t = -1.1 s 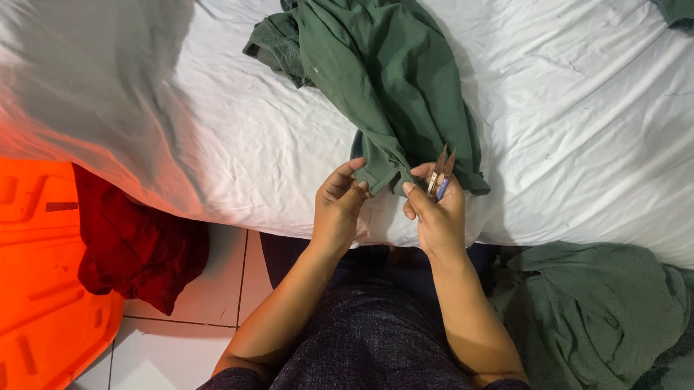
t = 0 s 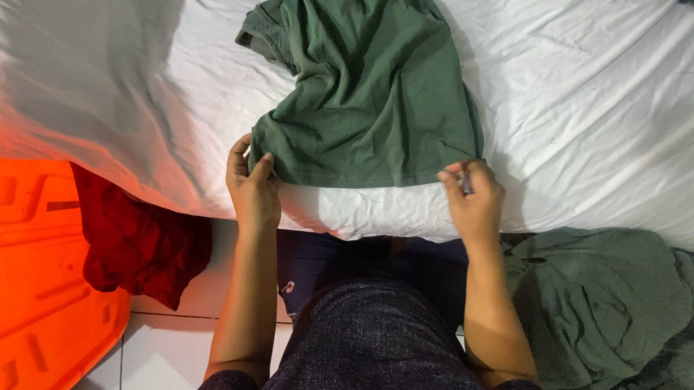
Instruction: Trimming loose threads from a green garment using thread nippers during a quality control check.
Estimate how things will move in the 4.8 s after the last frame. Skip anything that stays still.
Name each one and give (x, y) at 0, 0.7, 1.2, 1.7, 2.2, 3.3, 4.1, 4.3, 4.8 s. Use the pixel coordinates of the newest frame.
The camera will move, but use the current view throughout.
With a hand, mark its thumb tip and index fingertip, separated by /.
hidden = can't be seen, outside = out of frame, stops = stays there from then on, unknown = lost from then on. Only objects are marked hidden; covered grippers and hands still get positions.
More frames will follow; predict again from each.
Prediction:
thread nippers: (465, 182) (426, 185) (418, 194) (458, 191) (474, 201) (440, 200) (459, 187) (447, 207) (449, 198)
left hand: (269, 154)/(256, 139) (301, 169)/(288, 155) (343, 174)/(349, 160) (289, 179)/(286, 153) (269, 158)/(264, 151) (367, 177)/(375, 170) (354, 198)/(355, 225) (402, 196)/(413, 213) (362, 185)/(373, 175)
right hand: (440, 171)/(450, 174) (415, 175)/(422, 177) (414, 181)/(416, 177) (462, 178)/(455, 178) (479, 188)/(474, 179) (424, 188)/(434, 184) (425, 190)/(428, 171) (413, 204)/(415, 186) (419, 204)/(434, 167)

